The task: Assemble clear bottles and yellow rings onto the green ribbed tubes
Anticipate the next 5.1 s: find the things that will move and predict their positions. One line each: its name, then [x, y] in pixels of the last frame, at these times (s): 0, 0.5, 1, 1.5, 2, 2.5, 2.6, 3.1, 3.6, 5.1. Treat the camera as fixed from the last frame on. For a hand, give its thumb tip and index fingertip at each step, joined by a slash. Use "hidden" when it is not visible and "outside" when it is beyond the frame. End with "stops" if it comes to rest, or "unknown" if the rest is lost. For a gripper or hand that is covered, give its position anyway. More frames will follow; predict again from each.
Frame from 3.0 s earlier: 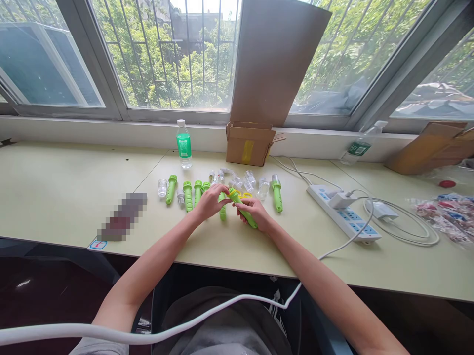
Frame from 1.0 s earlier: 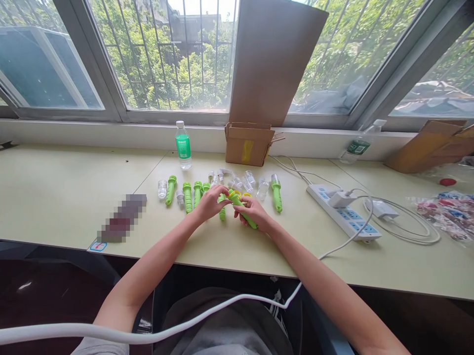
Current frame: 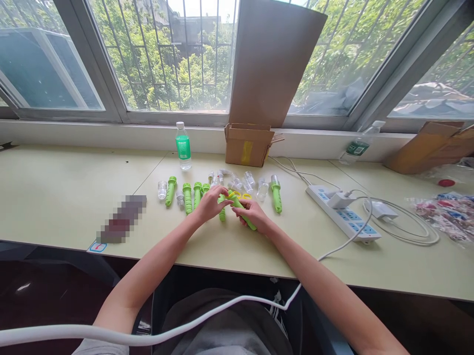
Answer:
right hand: [234, 210]/[235, 211] [237, 207]/[238, 210] [237, 204]/[235, 209] [235, 206]/[234, 209] [237, 203]/[234, 210] [235, 208]/[235, 206] [235, 207]/[235, 206] [237, 202]/[233, 208] [239, 201]/[233, 207] [237, 204]/[235, 207]

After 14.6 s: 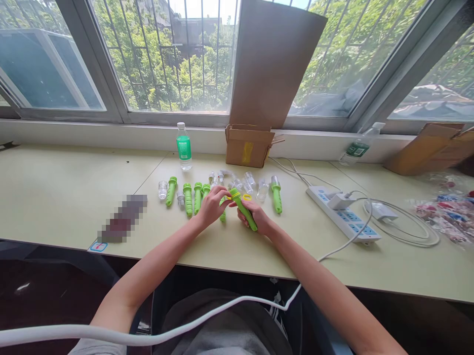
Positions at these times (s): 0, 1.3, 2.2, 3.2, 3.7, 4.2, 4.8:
green ribbed tube: [244, 211] [243, 212] [243, 210] [243, 210] [241, 211] [242, 202] [245, 191]
left hand: [231, 201]/[231, 198] [229, 199]/[229, 198] [227, 197]/[227, 198] [225, 194]/[224, 193] [224, 198]/[225, 197] [225, 200]/[227, 198] [222, 200]/[222, 196]
right hand: [242, 200]/[233, 207] [241, 200]/[234, 206] [241, 200]/[235, 206] [241, 200]/[234, 206] [239, 201]/[235, 206] [241, 202]/[239, 193] [241, 196]/[243, 186]

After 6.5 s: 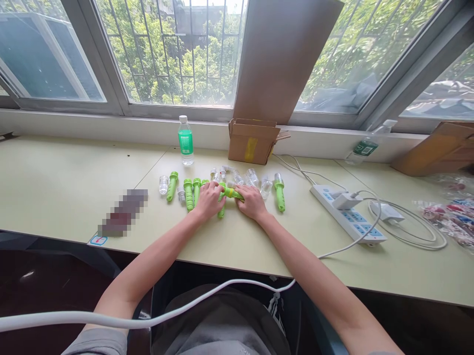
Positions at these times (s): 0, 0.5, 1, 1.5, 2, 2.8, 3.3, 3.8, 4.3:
left hand: [224, 197]/[224, 194] [224, 198]/[224, 194] [224, 197]/[224, 194] [224, 197]/[224, 194] [224, 198]/[224, 194] [223, 197]/[224, 194] [222, 194]/[227, 183] [224, 193]/[230, 187] [220, 186]/[214, 172]

